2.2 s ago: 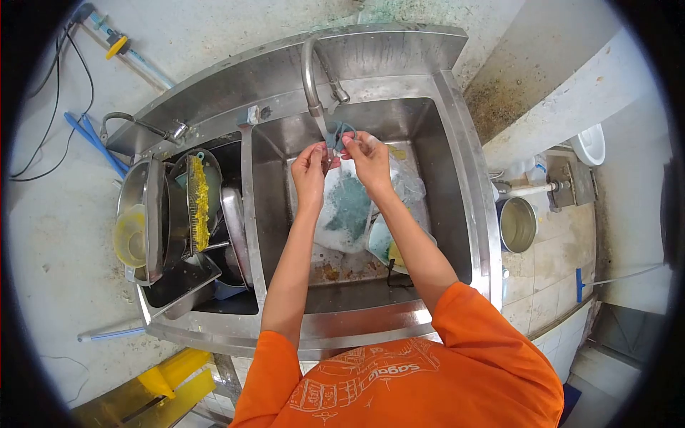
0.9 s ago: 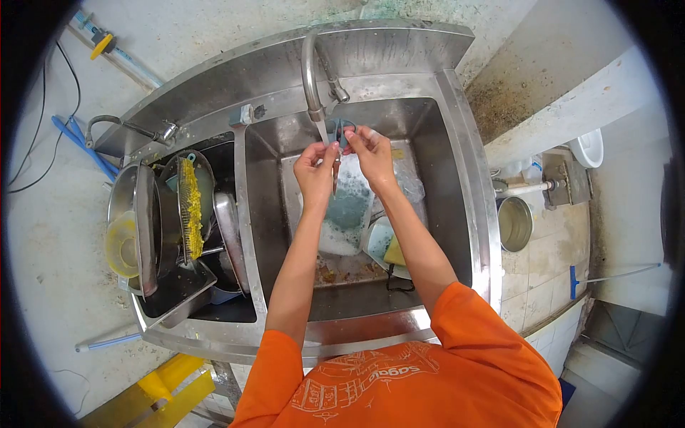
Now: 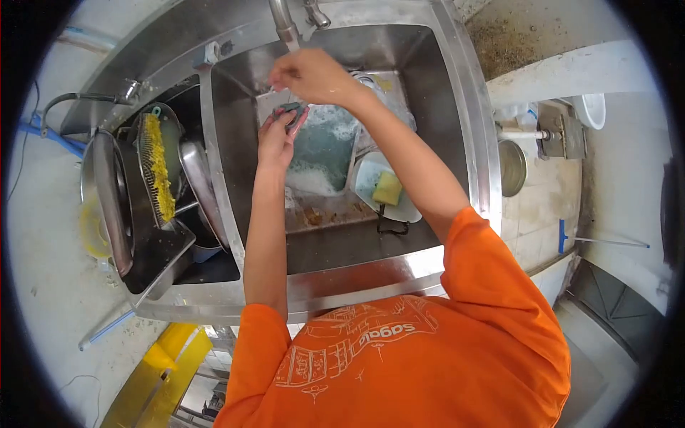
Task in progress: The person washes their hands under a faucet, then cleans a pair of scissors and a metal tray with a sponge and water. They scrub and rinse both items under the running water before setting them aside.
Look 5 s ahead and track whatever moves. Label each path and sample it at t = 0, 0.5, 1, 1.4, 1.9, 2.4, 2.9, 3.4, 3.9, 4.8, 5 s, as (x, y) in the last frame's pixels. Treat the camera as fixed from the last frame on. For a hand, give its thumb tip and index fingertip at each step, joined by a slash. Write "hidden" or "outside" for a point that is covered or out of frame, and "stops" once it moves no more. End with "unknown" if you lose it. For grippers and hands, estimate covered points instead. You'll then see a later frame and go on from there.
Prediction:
scissors with grey-blue handles: (290, 111) (289, 112) (295, 109) (312, 99) (301, 121) (286, 103) (280, 109) (300, 90) (328, 96) (299, 90) (289, 95)
yellow-green sponge: (387, 189) (380, 189) (389, 185) (348, 118) (339, 114) (311, 107) (315, 126) (379, 157) (412, 197) (385, 124) (338, 76)
left hand: (293, 112)/(288, 108) (289, 117)/(280, 125) (265, 119)/(273, 139) (278, 115)/(282, 140) (288, 124)/(297, 134) (295, 117)/(296, 128) (291, 120)/(292, 131) (302, 94)/(307, 104) (335, 99)/(333, 105) (311, 93)/(308, 96) (303, 98)/(300, 104)
right hand: (281, 80)/(284, 91) (376, 189)/(391, 174) (396, 192)/(386, 179) (351, 119)/(345, 100) (329, 129)/(327, 115) (322, 123)/(330, 112) (321, 132)/(329, 126) (378, 157)/(387, 148) (414, 196)/(419, 188) (386, 127)/(394, 114) (344, 83)/(350, 73)

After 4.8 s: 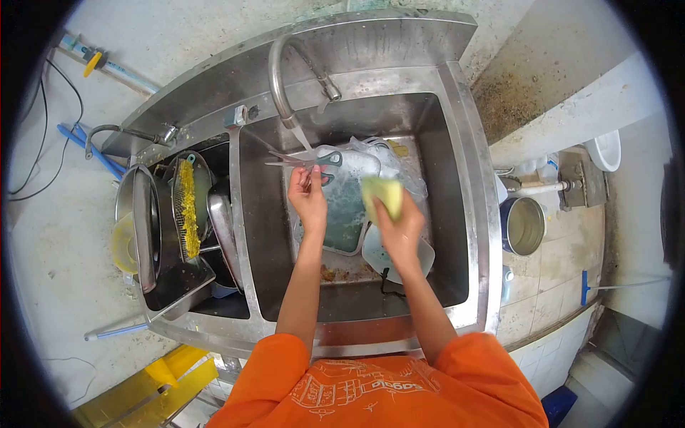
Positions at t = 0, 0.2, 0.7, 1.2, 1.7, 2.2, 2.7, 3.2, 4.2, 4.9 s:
scissors with grey-blue handles: (309, 163) (301, 167) (295, 167) (363, 122) (402, 76) stops
yellow-green sponge: (382, 198) (343, 152) (364, 176) (406, 263) (413, 273) (400, 268) (394, 260) (301, 299) (279, 361) (262, 362)
rectangular metal tray: (338, 205) (338, 205) (338, 205) (338, 205) (338, 205) (319, 210) (241, 269) (236, 351) (242, 384) (239, 381)
left hand: (318, 167)/(316, 170) (311, 172)/(308, 177) (301, 169)/(300, 171) (376, 124)/(371, 123) (334, 197)/(310, 191) (288, 230)/(282, 234) (236, 245)/(232, 254) (227, 358)/(222, 358) (238, 346)/(247, 352) (241, 350)/(250, 355)
right hand: (380, 202)/(388, 190) (346, 160)/(351, 151) (366, 178)/(370, 169) (404, 263)/(408, 256) (413, 271)/(416, 265) (401, 263)/(400, 257) (396, 263)/(397, 238) (309, 289)/(295, 276) (287, 361)/(280, 361) (266, 363)/(261, 358)

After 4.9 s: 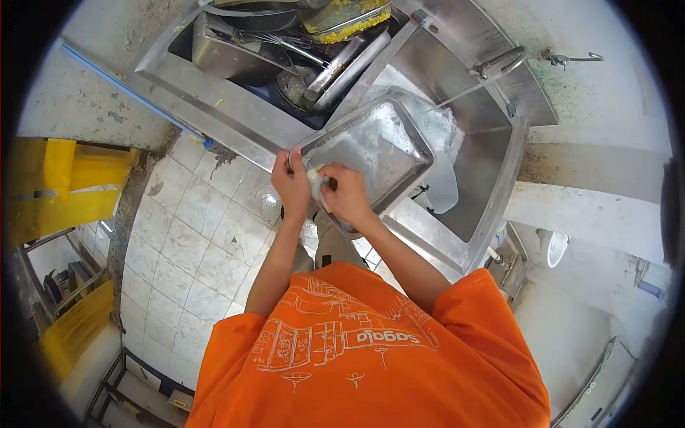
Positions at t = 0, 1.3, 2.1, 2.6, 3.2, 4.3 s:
yellow-green sponge: (316, 179) (325, 129) (389, 114) (386, 120) (283, 197) (273, 165)
rectangular metal tray: (364, 160) (383, 138) (344, 170) (337, 176) (337, 162) (326, 148)
left hand: (297, 150)/(296, 165) (310, 155)/(307, 147) (263, 154)/(260, 142) (271, 146)/(269, 135) (262, 131)/(264, 132) (256, 135)/(254, 136)
right hand: (323, 183)/(319, 173) (342, 125)/(339, 118) (370, 108)/(371, 104) (382, 115)/(384, 112) (285, 187)/(283, 179) (285, 176)/(279, 171)

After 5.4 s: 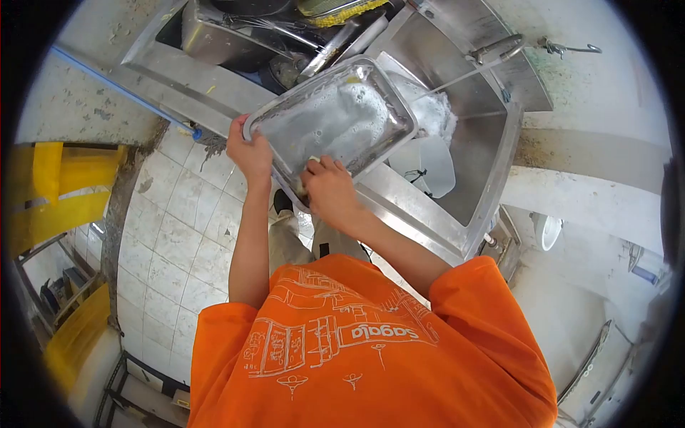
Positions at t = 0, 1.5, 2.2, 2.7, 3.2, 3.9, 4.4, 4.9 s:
yellow-green sponge: (308, 178) (332, 137) (332, 108) (343, 102) (341, 97) (321, 99) (284, 89) (341, 72)
rectangular metal tray: (330, 126) (328, 123) (328, 121) (328, 122) (328, 121) (340, 114) (357, 100) (357, 102)
left hand: (257, 131)/(251, 117) (257, 132)/(252, 115) (257, 132)/(253, 114) (258, 131)/(253, 114) (258, 129)/(253, 113) (264, 124)/(261, 107) (282, 123)/(281, 102) (283, 122)/(283, 102)
right hand: (320, 183)/(316, 180) (337, 137)/(338, 134) (335, 106)/(336, 104) (346, 101)/(348, 96) (344, 100)/(343, 92) (318, 94)/(321, 90) (310, 84)/(311, 78) (357, 62)/(358, 55)

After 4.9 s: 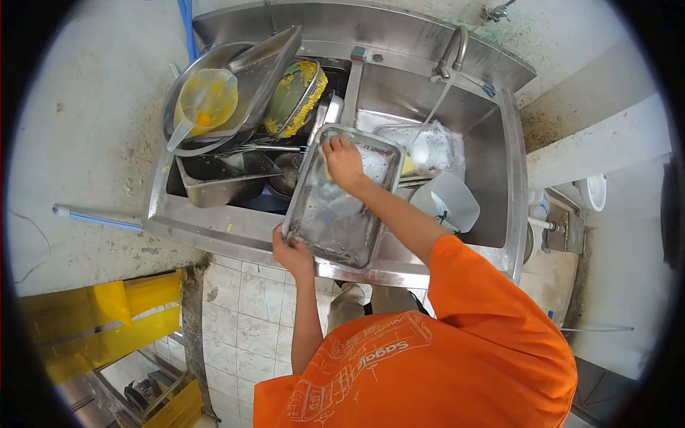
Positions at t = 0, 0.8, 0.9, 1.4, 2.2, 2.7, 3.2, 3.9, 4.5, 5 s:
yellow-green sponge: (332, 158) (353, 159) (346, 173) (368, 160) (353, 209) (450, 216) (448, 208) stops
rectangular metal tray: (345, 197) (352, 189) (353, 189) (351, 190) (362, 182) (424, 132) (422, 136) (428, 108) (408, 101) (438, 112)
left hand: (292, 241)/(285, 225) (299, 226)/(289, 212) (299, 225)/(289, 212) (299, 226)/(290, 212) (316, 223)/(306, 205) (397, 136)/(394, 119) (378, 159)/(376, 146) (405, 126)/(400, 125) (399, 118)/(383, 110) (404, 104)/(408, 106)
right hand: (332, 155)/(329, 148) (357, 154)/(358, 151) (353, 166)/(352, 163) (370, 159)/(368, 156) (371, 199)/(369, 191) (466, 195)/(468, 191) (445, 153)/(442, 149) (458, 112)/(457, 118) (437, 114)/(437, 108) (446, 137)/(453, 114)

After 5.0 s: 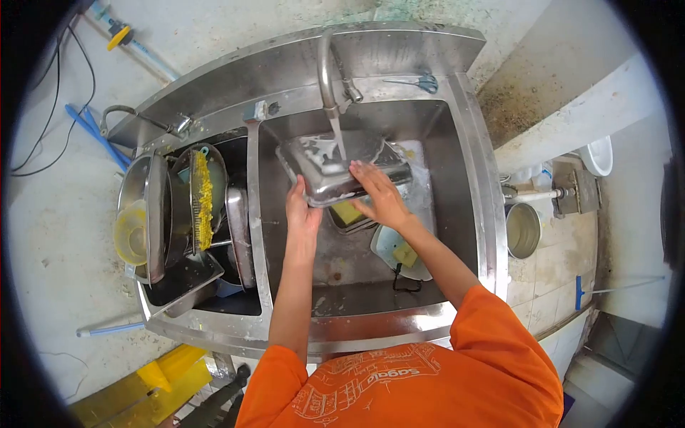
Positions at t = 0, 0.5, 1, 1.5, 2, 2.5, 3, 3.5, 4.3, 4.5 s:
rectangular metal tray: (342, 167) (341, 173) (329, 180) (321, 183) (312, 185) (323, 184) (321, 187) (315, 199) (311, 195) (299, 199)
left hand: (298, 174)/(309, 169) (294, 201)/(306, 190) (287, 218)/(299, 205) (289, 218)/(301, 203) (286, 217)/(299, 202) (289, 214)/(301, 200) (288, 218)/(302, 204) (289, 225)/(301, 214) (275, 231)/(287, 217) (267, 232)/(277, 219)
right hand: (360, 198)/(356, 168) (353, 209)/(351, 182) (364, 197)/(363, 187) (357, 192)/(356, 187) (346, 194)/(346, 191) (343, 162)/(342, 159) (343, 194)/(339, 179) (335, 164)/(333, 164) (397, 255)/(401, 242) (404, 251)/(406, 243)

